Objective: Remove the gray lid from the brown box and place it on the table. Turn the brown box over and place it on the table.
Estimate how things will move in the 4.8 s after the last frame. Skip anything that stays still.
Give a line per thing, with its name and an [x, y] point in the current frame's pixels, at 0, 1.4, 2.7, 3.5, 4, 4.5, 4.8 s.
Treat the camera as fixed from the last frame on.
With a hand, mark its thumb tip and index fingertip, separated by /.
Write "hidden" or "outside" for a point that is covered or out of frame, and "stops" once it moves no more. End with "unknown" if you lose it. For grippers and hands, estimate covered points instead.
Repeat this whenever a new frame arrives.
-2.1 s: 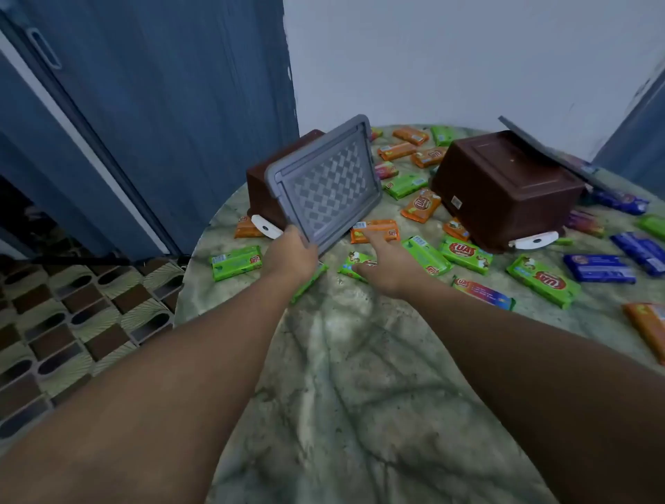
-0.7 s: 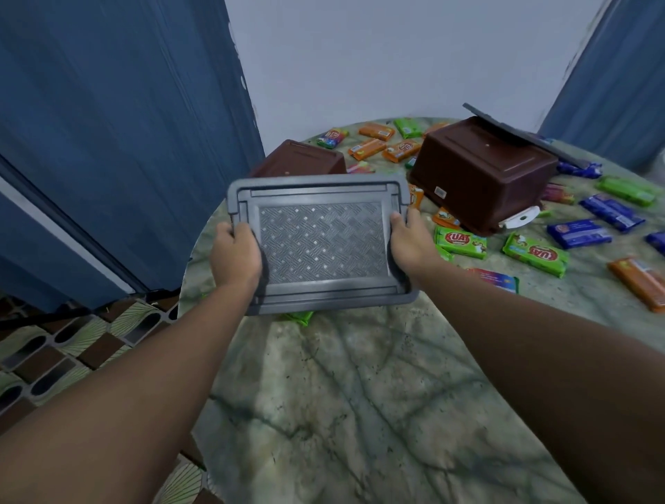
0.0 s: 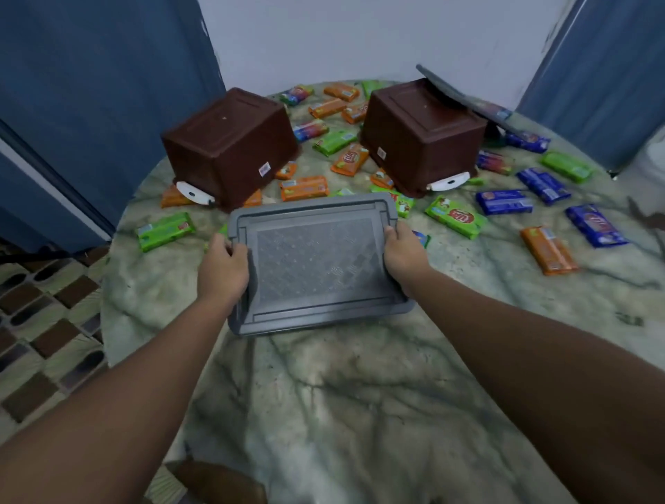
gray plastic lid: [317, 264] [461, 318] [548, 329] stops
left hand: [236, 243]/[232, 256] [405, 309]/[399, 323] [509, 296]/[486, 289] [348, 245]/[337, 211] [285, 225]/[277, 197] [223, 210]/[220, 188] [211, 202]/[207, 179]
right hand: [390, 226]/[388, 238] [539, 274]/[539, 275] [562, 273]/[556, 251] [380, 239]/[380, 220] [315, 220]/[323, 205] [257, 202]/[270, 186] [243, 195]/[257, 186]

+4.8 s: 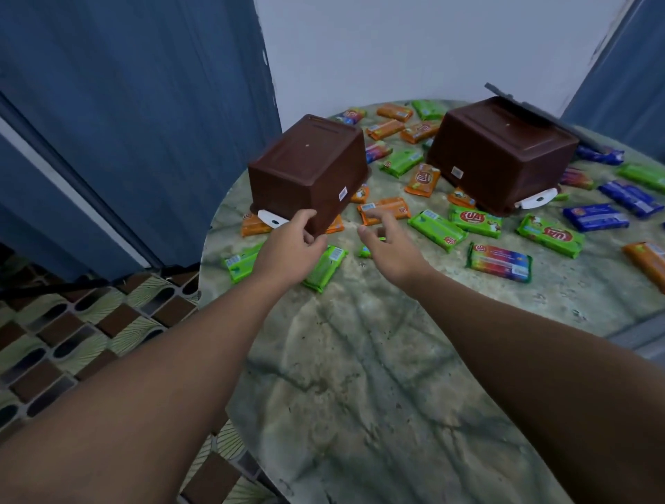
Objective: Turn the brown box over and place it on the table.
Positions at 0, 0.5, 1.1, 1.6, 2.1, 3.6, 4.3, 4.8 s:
brown plastic box: [310, 171] [310, 171] [306, 173] [303, 156] [334, 153] [333, 230] [399, 327] [401, 340]
left hand: [326, 233]/[316, 209] [289, 212]/[285, 195] [271, 216]/[274, 221] [288, 192]/[294, 190] [269, 168]/[280, 142] [263, 183]/[277, 171] [300, 275]/[310, 273] [318, 278]/[315, 281]
right hand: [359, 224]/[364, 214] [326, 201]/[334, 194] [307, 180]/[331, 176] [315, 170]/[339, 173] [404, 175]/[378, 180] [424, 200]/[397, 215] [462, 264]/[462, 261] [458, 256]/[473, 255]

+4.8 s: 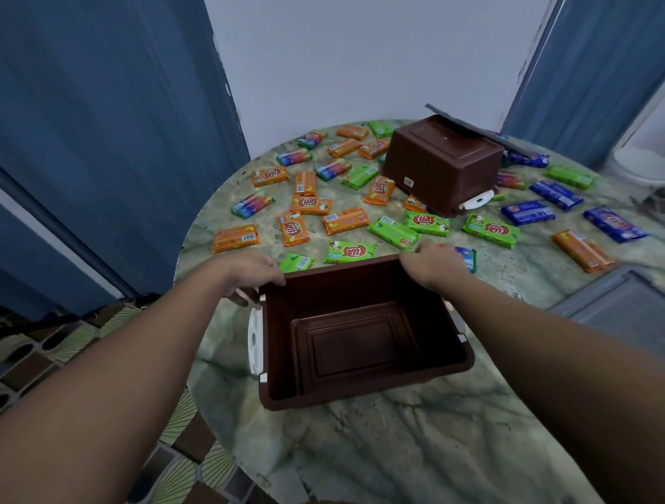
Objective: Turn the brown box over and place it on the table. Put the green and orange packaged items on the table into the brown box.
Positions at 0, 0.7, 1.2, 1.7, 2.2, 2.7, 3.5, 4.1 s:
green packet: [297, 264] [297, 264] [297, 269] [304, 239] [309, 219] [324, 235] [337, 322] [341, 327]
green packet: [351, 251] [351, 251] [344, 253] [338, 254] [339, 220] [359, 224] [365, 315] [366, 322]
left hand: [283, 282]/[280, 285] [305, 260]/[293, 257] [307, 275]/[280, 259] [303, 251]/[288, 234] [320, 221]/[297, 214] [337, 244]/[311, 223] [331, 343]/[336, 303] [330, 331]/[333, 323]
right hand: [405, 252]/[421, 251] [341, 259]/[350, 241] [336, 261]/[342, 227] [346, 272]/[345, 243] [329, 237]/[357, 213] [345, 247]/[374, 214] [380, 336]/[367, 289] [376, 321]/[355, 298]

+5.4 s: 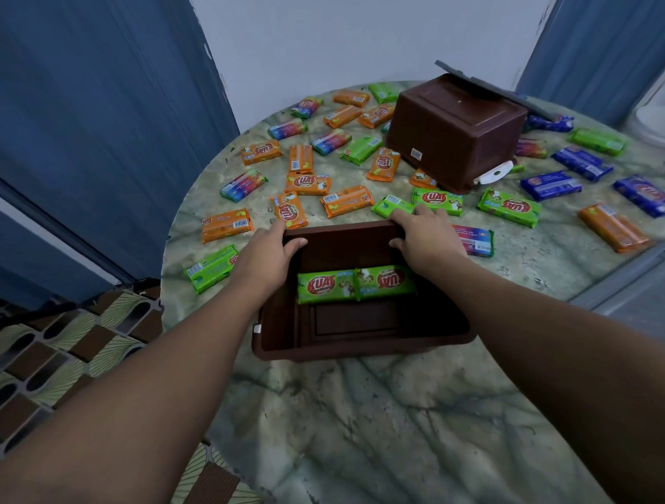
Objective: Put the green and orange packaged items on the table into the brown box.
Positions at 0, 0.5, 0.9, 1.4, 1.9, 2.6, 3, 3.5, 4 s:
green packet: [392, 206] [392, 206] [392, 206] [392, 206] [414, 220] [410, 208] [397, 197] [390, 165] [347, 220]
rainbow-colored packet: [475, 241] [475, 241] [475, 241] [475, 241] [442, 231] [444, 230] [446, 234] [447, 167] [394, 217]
left hand: [303, 236]/[286, 239] [304, 230]/[285, 234] [320, 209]/[309, 202] [397, 195]/[401, 198] [390, 229]/[411, 203] [413, 227]/[409, 184] [401, 215]/[390, 182] [403, 185]/[381, 141] [360, 248]/[340, 197]
right hand: [392, 238]/[392, 217] [393, 237]/[395, 215] [395, 213]/[398, 221] [441, 213]/[444, 216] [442, 223]/[447, 217] [439, 238]/[450, 210] [448, 243]/[464, 231] [430, 179]/[465, 158] [377, 242]/[407, 201]

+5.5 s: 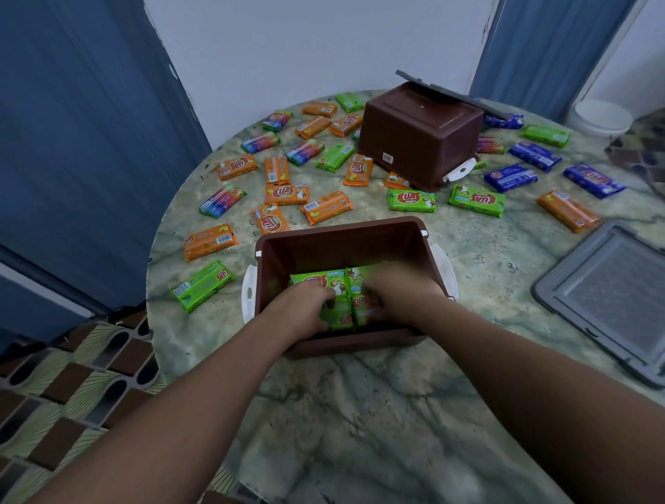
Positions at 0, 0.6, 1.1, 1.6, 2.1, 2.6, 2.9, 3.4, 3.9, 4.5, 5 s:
brown plastic box: [348, 286] [351, 290] [348, 267] [345, 259] stops
green packet: [336, 312] [319, 298] stops
rainbow-colored packet: [366, 309] [371, 284] stops
orange packet: [270, 219] [270, 219] [270, 219] [270, 219] [270, 219] [280, 214] [274, 190] [281, 186] [286, 191] [308, 173] [324, 227]
orange packet: [326, 207] [326, 207] [326, 207] [326, 207] [326, 207] [319, 208] [319, 208] [316, 216] [318, 203] [337, 159] [349, 201]
left hand: [330, 325]/[331, 301] [291, 250]/[268, 239] [265, 239]/[260, 221] [273, 202]/[263, 211] [269, 211]/[260, 212] [286, 221]/[268, 225] [282, 192]/[275, 199] [285, 194]/[271, 186] [294, 192]/[280, 187] [315, 180]/[301, 162] [334, 239]/[314, 204]
right hand: [369, 310]/[367, 288] [414, 251]/[399, 211] [404, 229]/[388, 191] [373, 200]/[377, 187] [319, 191]/[322, 184] [317, 198]/[321, 190] [320, 207]/[325, 193] [323, 215]/[314, 199] [324, 216]/[333, 193] [332, 185]/[350, 155] [350, 230]/[359, 188]

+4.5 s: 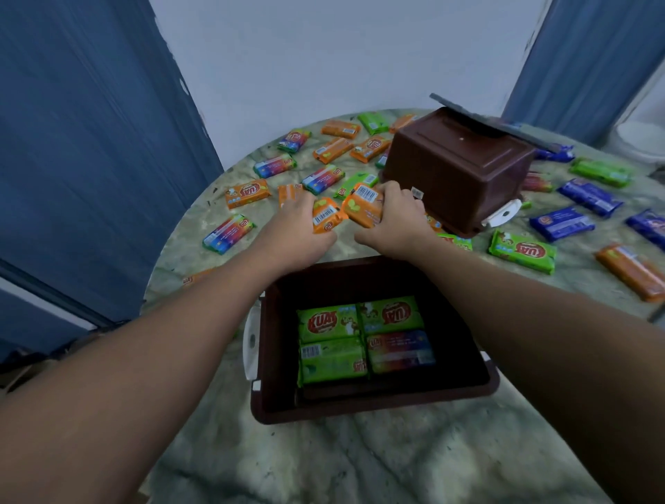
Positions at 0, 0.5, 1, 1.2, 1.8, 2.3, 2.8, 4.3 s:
brown plastic box: [369, 341] [369, 341] [369, 341] [369, 341] [369, 341] [365, 335] [341, 335] [335, 334]
orange packet: [327, 215] [343, 282] [342, 316] [345, 319] [347, 312] [318, 319] stops
orange packet: [364, 205] [377, 265] [377, 322] [378, 322] [380, 325] [391, 336] [391, 336] hidden
green packet: [207, 342] [207, 342] [207, 342] [207, 342] [207, 342] [207, 342] [207, 342] [160, 304]
left hand: [336, 230]/[319, 206] [356, 311]/[333, 264] [345, 344]/[339, 306] [340, 339]/[343, 308] [340, 335]/[350, 314] [288, 306]/[263, 276] [257, 309]/[251, 275] [175, 322]/[163, 305]
right hand: [355, 235]/[379, 197] [376, 298]/[389, 244] [396, 344]/[388, 299] [401, 331]/[386, 296] [395, 319]/[384, 301] [432, 307]/[434, 243] [408, 313]/[421, 250] [203, 297]/[200, 266]

